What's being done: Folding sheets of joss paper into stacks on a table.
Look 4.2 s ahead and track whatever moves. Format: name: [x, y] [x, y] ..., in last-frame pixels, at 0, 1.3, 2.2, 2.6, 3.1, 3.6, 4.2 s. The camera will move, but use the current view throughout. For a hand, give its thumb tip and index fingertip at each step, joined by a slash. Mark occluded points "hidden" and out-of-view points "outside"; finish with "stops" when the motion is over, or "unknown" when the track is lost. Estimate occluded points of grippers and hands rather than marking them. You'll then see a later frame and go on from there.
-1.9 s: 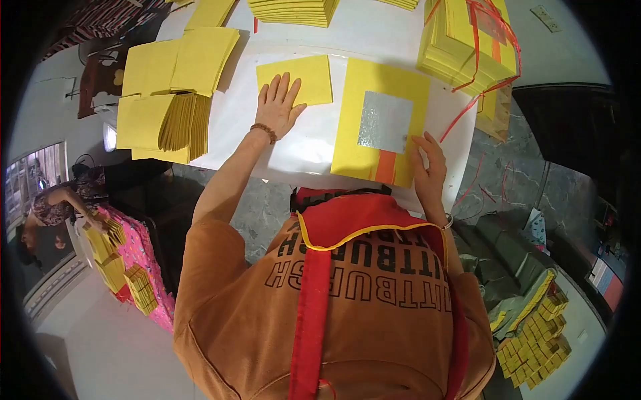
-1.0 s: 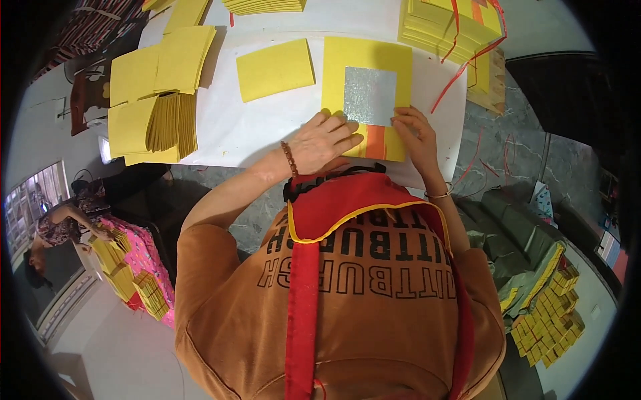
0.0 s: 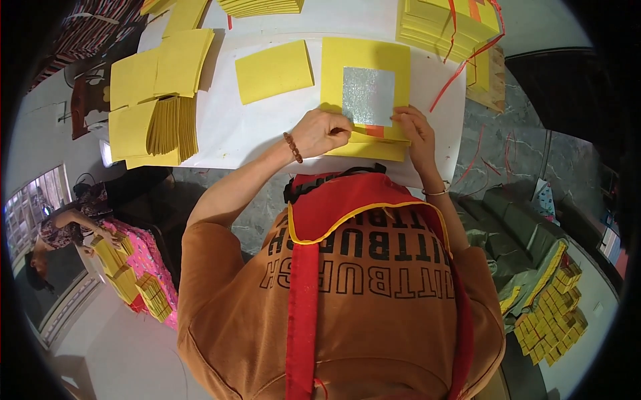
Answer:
yellow joss paper with silver foil: [366, 94] [367, 93] [365, 99] [365, 97] [364, 99] [365, 99] [300, 64]
left hand: [346, 135]/[346, 133] [324, 119]/[345, 101] [332, 114]/[325, 95] [332, 113]/[316, 84] [371, 118]/[375, 93] [368, 125]/[372, 100] [296, 90]/[305, 62]
right hand: [404, 119]/[394, 118] [401, 131]/[398, 120] [399, 109]/[405, 100] [399, 111]/[409, 95] [397, 112]/[404, 101] [375, 151]/[380, 122] [427, 120]/[423, 109]

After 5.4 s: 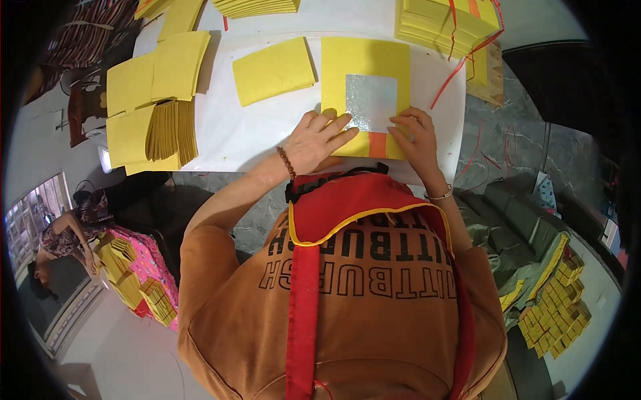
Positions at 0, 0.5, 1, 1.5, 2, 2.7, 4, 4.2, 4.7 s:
yellow joss paper with silver foil: [366, 98] [366, 97] [365, 93] [369, 91] [369, 103] [367, 93] [368, 91] [305, 62] [275, 69]
left hand: [341, 149]/[353, 128] [343, 139]/[337, 135] [338, 130]/[336, 127] [332, 125]/[340, 104] [327, 123]/[328, 118] [332, 98]/[322, 99] [356, 112]/[372, 86] [297, 88]/[304, 58] [274, 97]/[285, 67]
right hand: [393, 131]/[396, 121] [397, 125]/[396, 120] [403, 126]/[399, 119] [399, 123]/[398, 113] [403, 128]/[400, 117] [400, 105]/[407, 92] [430, 112]/[423, 100] [430, 116]/[423, 105] [402, 129]/[401, 121]

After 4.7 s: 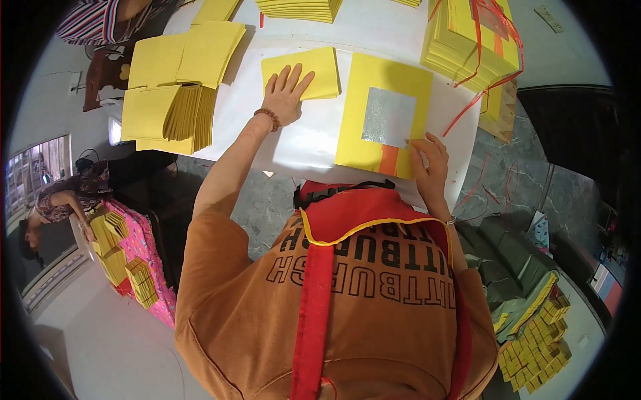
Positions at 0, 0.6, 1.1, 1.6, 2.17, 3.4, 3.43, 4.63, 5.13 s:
yellow joss paper with silver foil: [385, 116] [383, 116] [385, 112] [384, 111] [386, 109] [386, 109] [387, 110] [383, 110] [299, 67]
left hand: [295, 101]/[311, 74] [353, 165]/[370, 151] [360, 145]/[359, 142] [355, 143]/[355, 143] [340, 123]/[355, 116] [362, 108]/[357, 89] [369, 109]/[367, 87] [376, 134]/[393, 110] [293, 87]/[303, 63]
right hand: [413, 151]/[414, 143] [408, 152]/[407, 146] [423, 142]/[409, 145] [423, 144]/[413, 142] [418, 151]/[418, 138] [407, 124]/[417, 107] [408, 124]/[417, 107] [421, 139]/[422, 123] [437, 140]/[432, 124]

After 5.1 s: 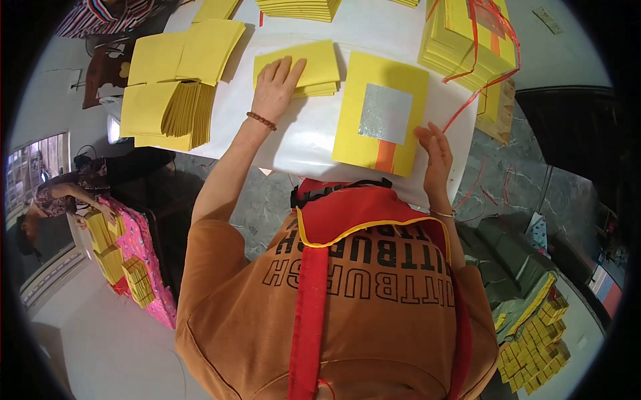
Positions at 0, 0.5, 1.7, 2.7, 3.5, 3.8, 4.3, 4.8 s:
left hand: [291, 85]/[301, 61] [288, 103]/[305, 70] [354, 146]/[355, 143] [343, 141]/[352, 130] [349, 118]/[349, 119] [345, 114]/[339, 111] [385, 133]/[388, 109] [375, 146]/[386, 120]
right hand: [434, 138]/[429, 123] [402, 148]/[403, 137] [417, 140]/[402, 139] [415, 156]/[416, 145] [404, 128]/[414, 110] [404, 128]/[414, 113] [405, 134]/[418, 116] [381, 167]/[387, 141]

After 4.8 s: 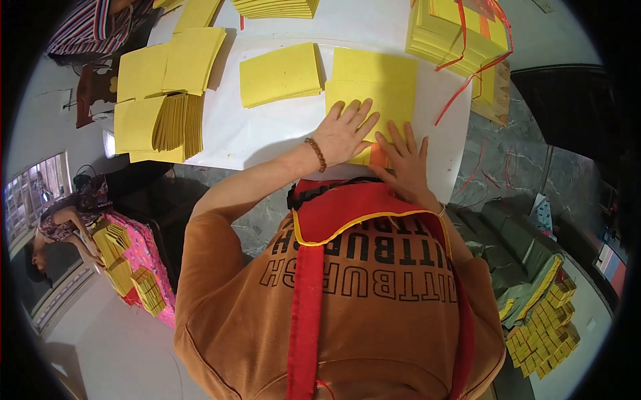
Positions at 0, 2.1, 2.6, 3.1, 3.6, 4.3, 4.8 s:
yellow joss paper with silver foil: [370, 112] [278, 74] stops
left hand: [367, 142]/[376, 115] [351, 165]/[363, 147] [352, 144]/[353, 140] [348, 142]/[349, 143] [348, 136]/[350, 138] [338, 137]/[339, 129] [336, 124]/[338, 119]
right hand: [375, 163]/[380, 136] [393, 136]/[393, 131] [421, 122]/[396, 128] [425, 118]/[397, 127] [410, 131]/[399, 129] [405, 147]/[402, 137] [398, 129]/[401, 111]

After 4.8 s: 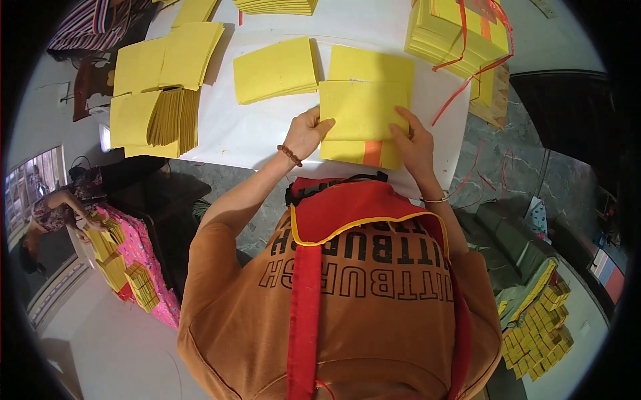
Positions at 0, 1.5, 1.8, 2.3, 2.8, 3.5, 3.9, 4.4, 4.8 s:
yellow joss paper with silver foil: [365, 110] [363, 111] [342, 78] [274, 67] stops
left hand: [332, 121]/[333, 117] [364, 137]/[376, 112] [330, 101]/[347, 71] [273, 93]/[287, 66] [275, 100]/[285, 64] [343, 148]/[344, 139] [342, 133]/[342, 128] [341, 133]/[342, 134] [340, 132]/[340, 135]
right hand: [393, 127]/[398, 110] [402, 143]/[400, 125] [425, 131]/[416, 121] [414, 137]/[409, 131] [392, 143]/[392, 134] [402, 133]/[394, 133] [407, 128]/[395, 130] stops

